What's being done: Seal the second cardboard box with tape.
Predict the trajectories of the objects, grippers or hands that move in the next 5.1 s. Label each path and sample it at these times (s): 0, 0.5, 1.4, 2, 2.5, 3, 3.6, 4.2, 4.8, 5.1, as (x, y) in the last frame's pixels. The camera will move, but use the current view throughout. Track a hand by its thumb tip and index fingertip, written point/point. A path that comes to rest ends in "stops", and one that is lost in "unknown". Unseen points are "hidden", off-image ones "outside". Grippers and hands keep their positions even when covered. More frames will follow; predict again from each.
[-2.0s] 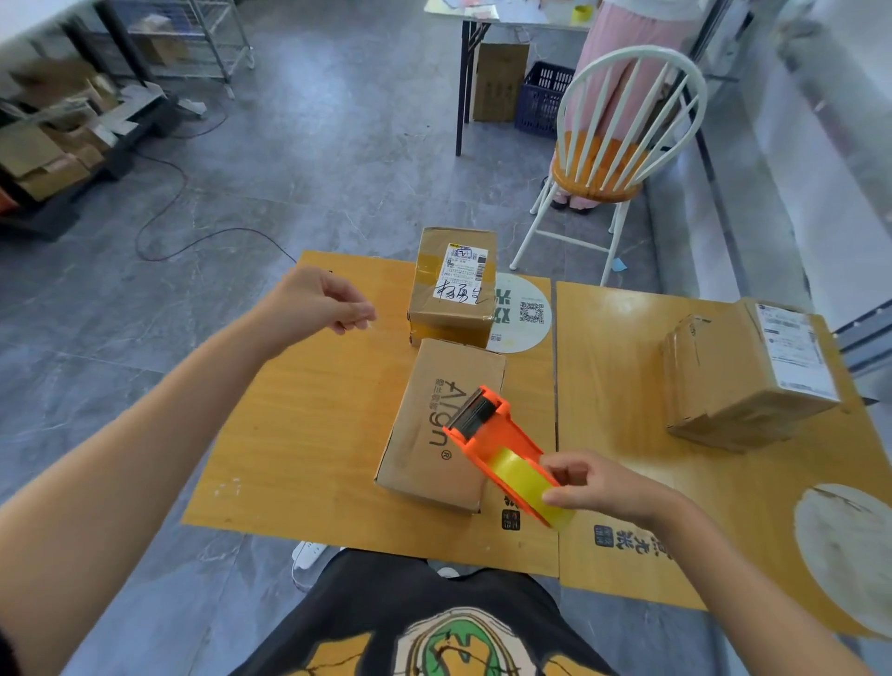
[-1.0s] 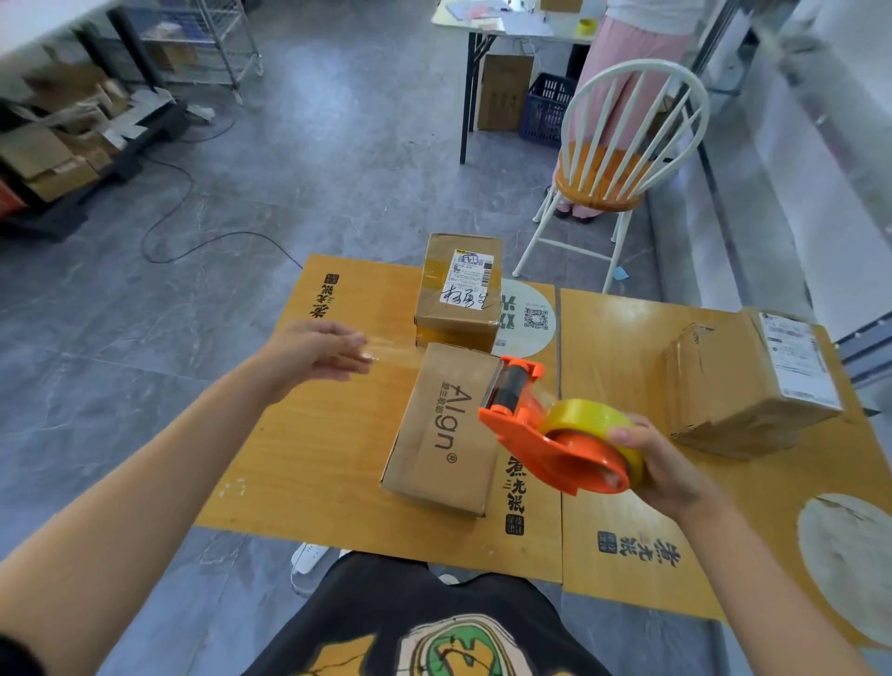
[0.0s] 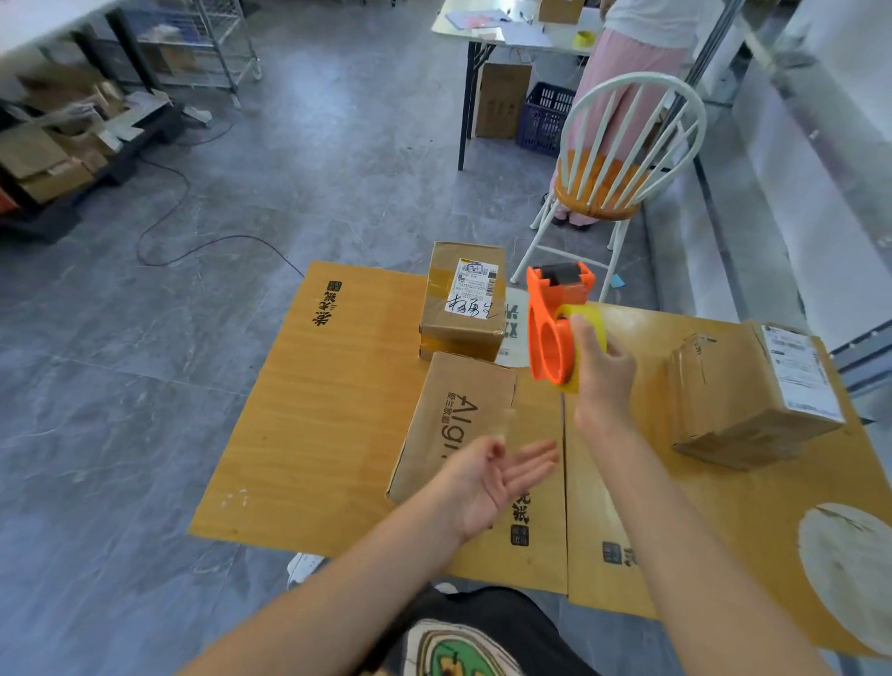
orange tape dispenser with tape roll: (562, 329) (630, 432) (625, 456) (627, 464) stops
strip of clear tape: (510, 415) (438, 408) (462, 449) (441, 442) (448, 433) (437, 427) (453, 427) (428, 425) hidden hidden
left hand: (511, 443)/(524, 449) (428, 409)/(443, 419) (424, 450)/(437, 461) (403, 451)/(421, 467) (392, 446)/(410, 451) (363, 430)/(398, 435) (366, 416)/(398, 418) (389, 432)/(414, 418) (371, 412)/(392, 410) (373, 432)/(394, 432)
right hand: (570, 313)/(567, 333) (577, 446)/(603, 474) (570, 469)/(609, 481) (472, 459)/(475, 451) (485, 426)/(495, 423) (491, 422)/(495, 424) (554, 386)/(525, 419) (451, 401)/(440, 413) (495, 391)/(481, 406) (533, 408)/(508, 421)

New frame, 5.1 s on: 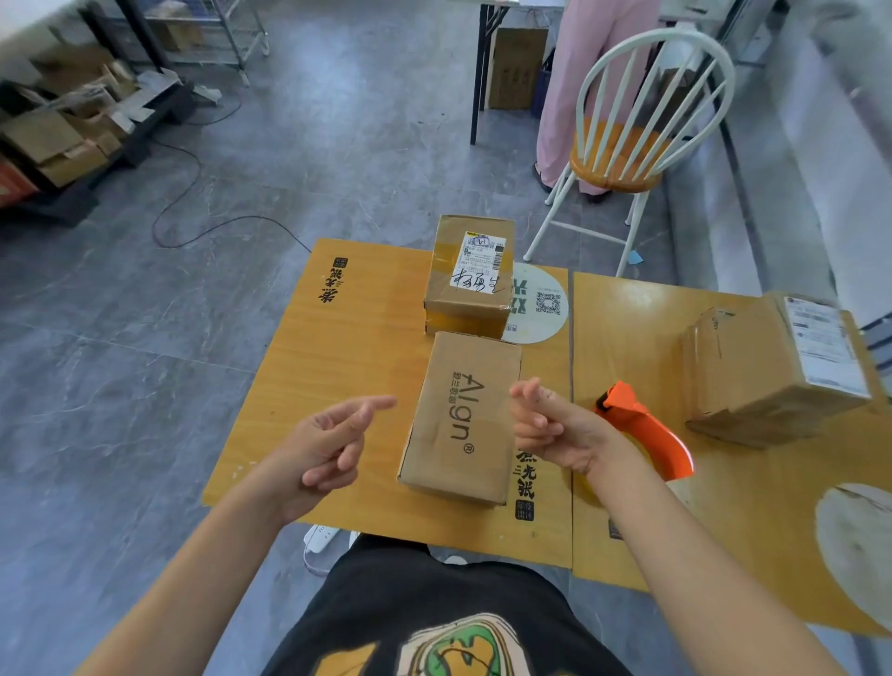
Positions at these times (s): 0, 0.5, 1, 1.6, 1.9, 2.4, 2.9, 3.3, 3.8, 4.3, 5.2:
strip of clear tape: hidden hidden (440, 458) (415, 405) (427, 395) (423, 411) (424, 417) (416, 421) (409, 413) (411, 424) (412, 424)
left hand: (369, 404)/(393, 405) (389, 400)/(407, 394) (419, 481)/(427, 459) (381, 444)/(388, 438) (389, 438)/(395, 422) (385, 475)/(395, 443) (380, 470)/(382, 444) (394, 483)/(389, 444) (400, 478)/(397, 473) (402, 460)/(385, 467) (402, 463)/(383, 468)
right hand: (533, 381)/(510, 395) (483, 394)/(457, 469) (426, 376)/(410, 391) (458, 348)/(445, 353) (474, 326)/(465, 349) (449, 361)/(452, 349) (457, 372)/(456, 368) (461, 374)/(448, 363) (429, 365)/(415, 358) (424, 376)/(413, 364) (418, 377)/(415, 369)

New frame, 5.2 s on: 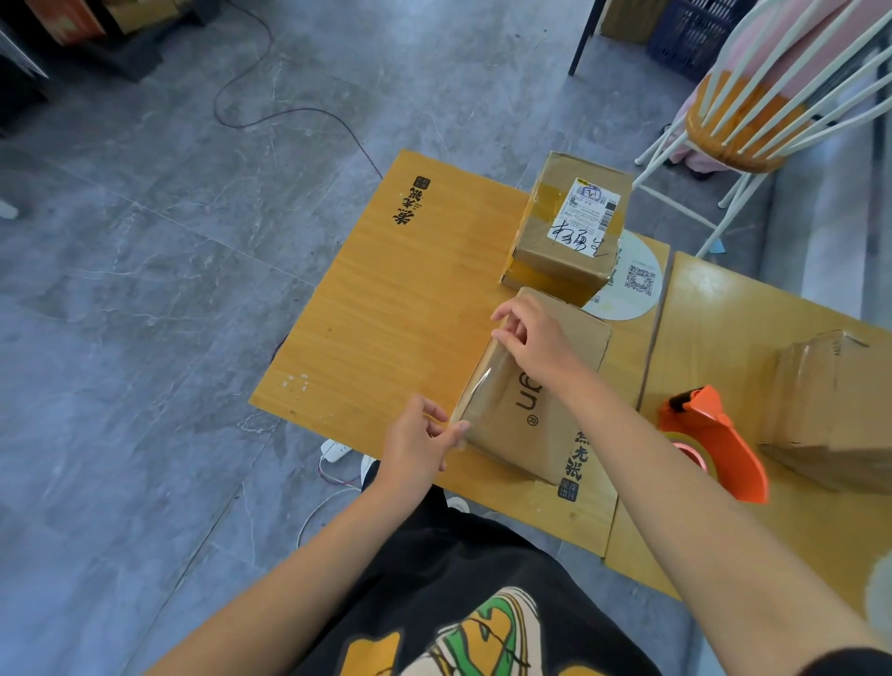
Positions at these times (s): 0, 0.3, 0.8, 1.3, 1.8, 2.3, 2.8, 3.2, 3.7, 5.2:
cardboard box printed Aign: (530, 393) (530, 393) (530, 393) (530, 393) (530, 393) (530, 393) (544, 405) (548, 438) (547, 435) (537, 434)
strip of clear tape: (481, 381) (482, 380) (484, 386) (481, 386) (478, 384) (477, 386) (487, 380) (510, 384) (527, 373) (521, 374)
left hand: (464, 418)/(443, 418) (463, 419)/(447, 436) (463, 420)/(447, 438) (463, 420)/(446, 438) (462, 421)/(445, 438) (467, 430)/(444, 441) (447, 431)/(438, 425) (439, 399)/(433, 400) (470, 345)/(488, 336) (481, 344)/(504, 371)
right hand: (496, 332)/(495, 322) (497, 330)/(508, 323) (507, 352)/(510, 353) (502, 357)/(509, 351) (499, 333)/(499, 336) (489, 343)/(502, 324) (519, 351)/(527, 344) (564, 373)/(566, 373) (576, 379)/(589, 376) (562, 372)/(553, 382)

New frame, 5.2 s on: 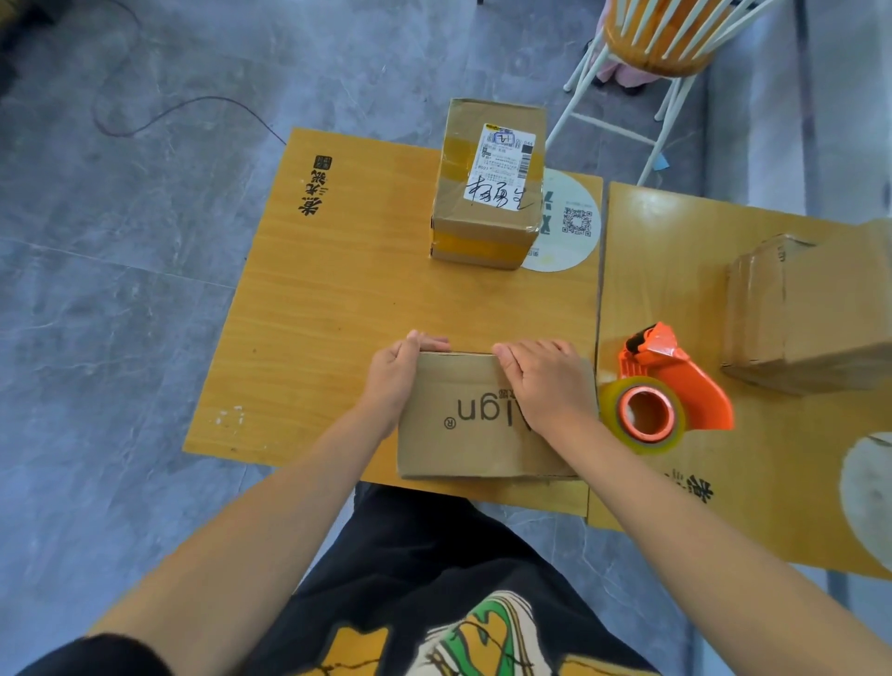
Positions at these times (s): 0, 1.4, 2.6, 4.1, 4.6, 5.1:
cardboard box printed Aign: (492, 415) (501, 423) (475, 422) (476, 396) stops
orange tape dispenser with tape roll: (663, 390) (663, 390) (690, 402) (632, 375) (583, 410) (575, 422)
strip of clear tape: (464, 355) (493, 362) hidden hidden hidden hidden
left hand: (415, 333)/(447, 356) (441, 340)/(440, 363) (499, 399)/(489, 339) (557, 364)/(567, 316) (534, 400)/(513, 380) (516, 381)/(486, 371)
right hand: (504, 346)/(501, 355) (545, 374)/(549, 361) (652, 391)/(637, 394) (614, 400)/(620, 414) (591, 434)/(578, 427) (589, 448)/(578, 455)

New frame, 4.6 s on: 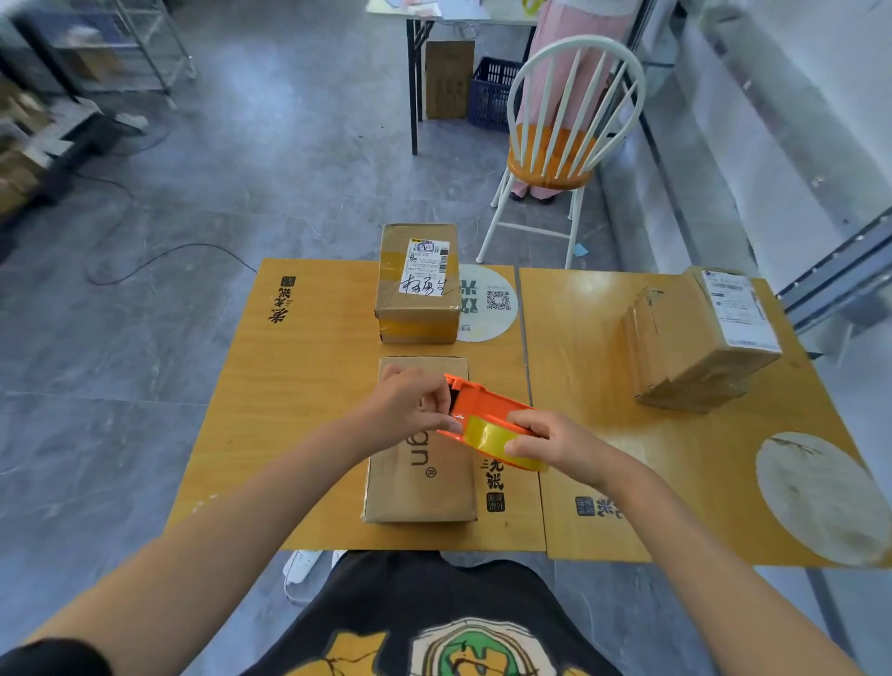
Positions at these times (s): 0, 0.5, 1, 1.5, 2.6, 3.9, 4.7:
orange tape dispenser with tape roll: (491, 425) (486, 436) (494, 433) (502, 449) (548, 352) (586, 407) (585, 419)
strip of clear tape: hidden hidden (425, 399) (418, 377) hidden (440, 381) hidden
left hand: (462, 431)/(442, 417) (443, 416)/(419, 412) (420, 385)/(405, 383) (391, 345)/(379, 346) (450, 371)/(442, 395) (458, 404)/(470, 395) (473, 443)/(495, 426)
right hand: (500, 444)/(501, 449) (500, 455)/(504, 471) (504, 438)/(511, 471) (523, 471)/(513, 476) (605, 324)/(591, 360) (545, 423)/(571, 451) (476, 387)/(458, 448)

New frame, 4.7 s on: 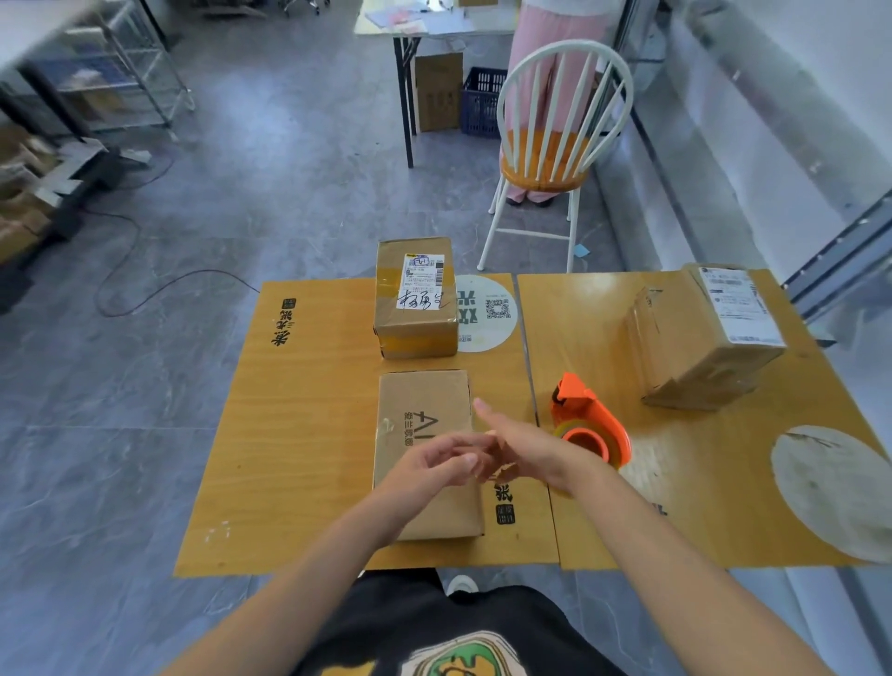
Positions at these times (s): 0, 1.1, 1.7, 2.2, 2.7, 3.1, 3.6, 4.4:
strip of clear tape: hidden (449, 400) (474, 378) (478, 388) (469, 390) (468, 390) (470, 396) (469, 427)
left hand: (474, 458)/(495, 440) (376, 388)/(445, 380) (487, 419)/(481, 409) (486, 421)/(479, 424) (481, 416)/(447, 410) (473, 417)/(447, 418) (475, 421)/(451, 429) (470, 462)/(445, 444)
right hand: (476, 401)/(461, 463) (491, 349)/(487, 361) (474, 344)/(469, 330) (481, 352)/(480, 349) (469, 360)/(468, 355) (466, 366)/(467, 360) (460, 368)/(470, 379) (460, 384)/(459, 384)

